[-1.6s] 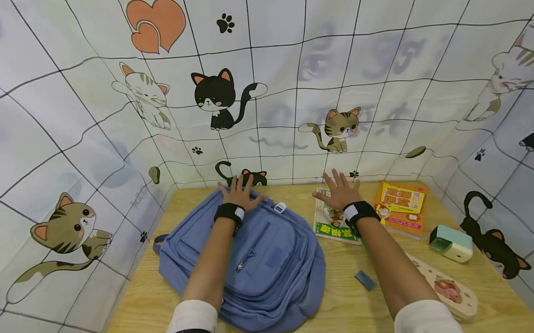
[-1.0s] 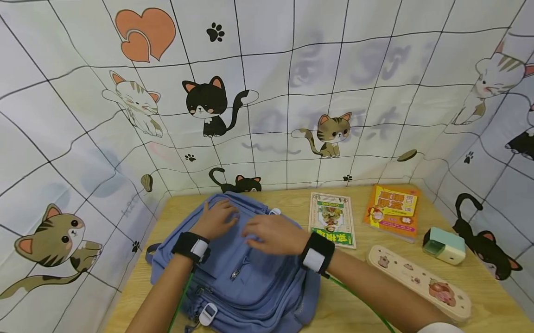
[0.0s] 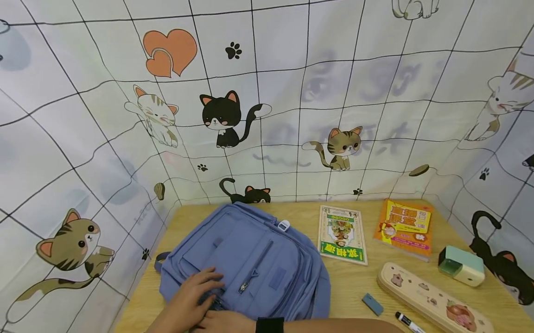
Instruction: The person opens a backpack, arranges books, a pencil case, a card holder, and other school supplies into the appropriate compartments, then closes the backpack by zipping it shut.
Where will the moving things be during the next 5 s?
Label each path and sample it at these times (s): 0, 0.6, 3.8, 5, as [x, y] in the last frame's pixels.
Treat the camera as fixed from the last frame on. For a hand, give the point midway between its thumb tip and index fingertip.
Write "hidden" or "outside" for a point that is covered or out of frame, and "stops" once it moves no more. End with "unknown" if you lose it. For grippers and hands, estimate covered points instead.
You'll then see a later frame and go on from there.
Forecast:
left hand: [223, 292] [215, 297] outside [293, 331]
right hand: outside outside outside [306, 327]

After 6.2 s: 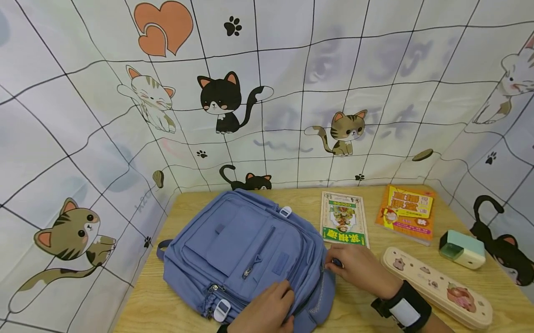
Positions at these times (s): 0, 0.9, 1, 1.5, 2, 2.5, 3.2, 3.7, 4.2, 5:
blue backpack: [248, 256] [248, 256] [248, 256] [248, 254] [252, 254] [257, 253] [262, 250] stops
left hand: [294, 315] [294, 315] [296, 316] [227, 281] [227, 273] [226, 258] [229, 242] [288, 303] [301, 311] [299, 302]
right hand: [330, 268] [329, 247] [328, 246] [314, 233] [319, 249] [320, 284] [313, 304] [316, 313] [306, 317] [324, 301]

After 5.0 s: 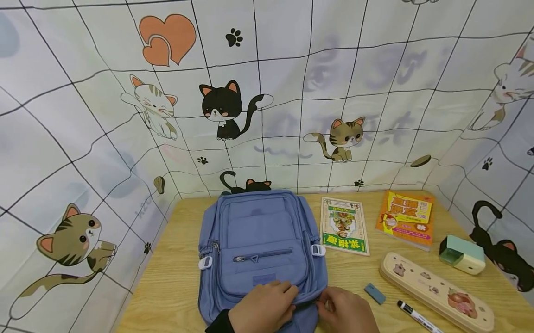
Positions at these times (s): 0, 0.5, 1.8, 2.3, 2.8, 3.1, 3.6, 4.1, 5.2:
left hand: [299, 308] [297, 308] [297, 312] [296, 313] [295, 313] [297, 317] [291, 319] [258, 317] [253, 251]
right hand: [324, 307] [336, 291] [332, 257] [330, 251] [326, 246] [328, 242] [350, 226] unknown

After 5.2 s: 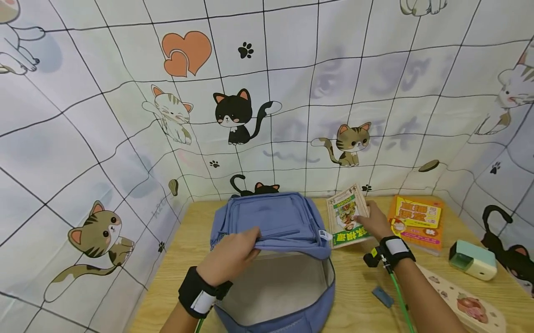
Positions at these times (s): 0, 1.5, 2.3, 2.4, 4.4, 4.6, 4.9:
green and white book: [349, 217] [279, 257] [271, 252] [270, 251] hidden hidden hidden
left hand: [261, 248] [264, 223] [265, 229] [266, 230] [281, 298] [280, 300] [280, 303]
right hand: [365, 209] [294, 241] [278, 242] [280, 254] [423, 216] [423, 221] [429, 222]

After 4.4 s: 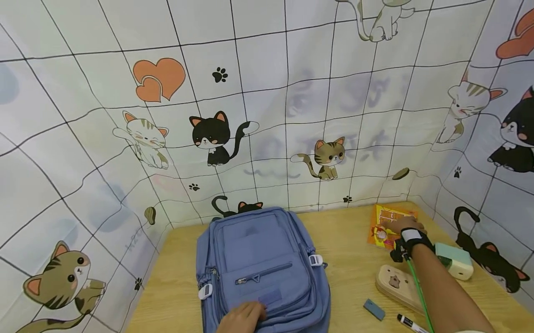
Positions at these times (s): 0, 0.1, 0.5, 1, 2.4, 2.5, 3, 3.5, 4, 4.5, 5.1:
orange book: [392, 225] [392, 225] [390, 222] [389, 222] [381, 216] [378, 215] [333, 198] outside [265, 294] [262, 273] [259, 279]
left hand: [271, 322] [270, 324] [271, 328] [267, 328] [260, 293] [258, 285] [254, 253] [251, 236] [253, 239] [252, 245] [254, 251]
right hand: [401, 221] [401, 226] [407, 226] [410, 227] [395, 210] [392, 208] [345, 183] [274, 314] [273, 275] [273, 258] [268, 285]

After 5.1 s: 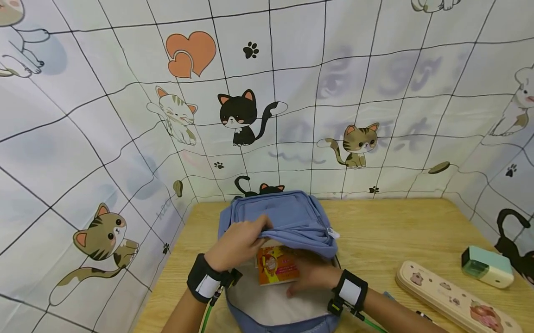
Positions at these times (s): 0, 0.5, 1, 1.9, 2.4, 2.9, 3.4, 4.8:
left hand: [274, 234] [276, 240] [274, 239] [294, 281] [301, 239] unknown
right hand: [285, 268] [282, 253] [278, 258] [352, 249] [340, 248] [346, 256] [353, 277] outside

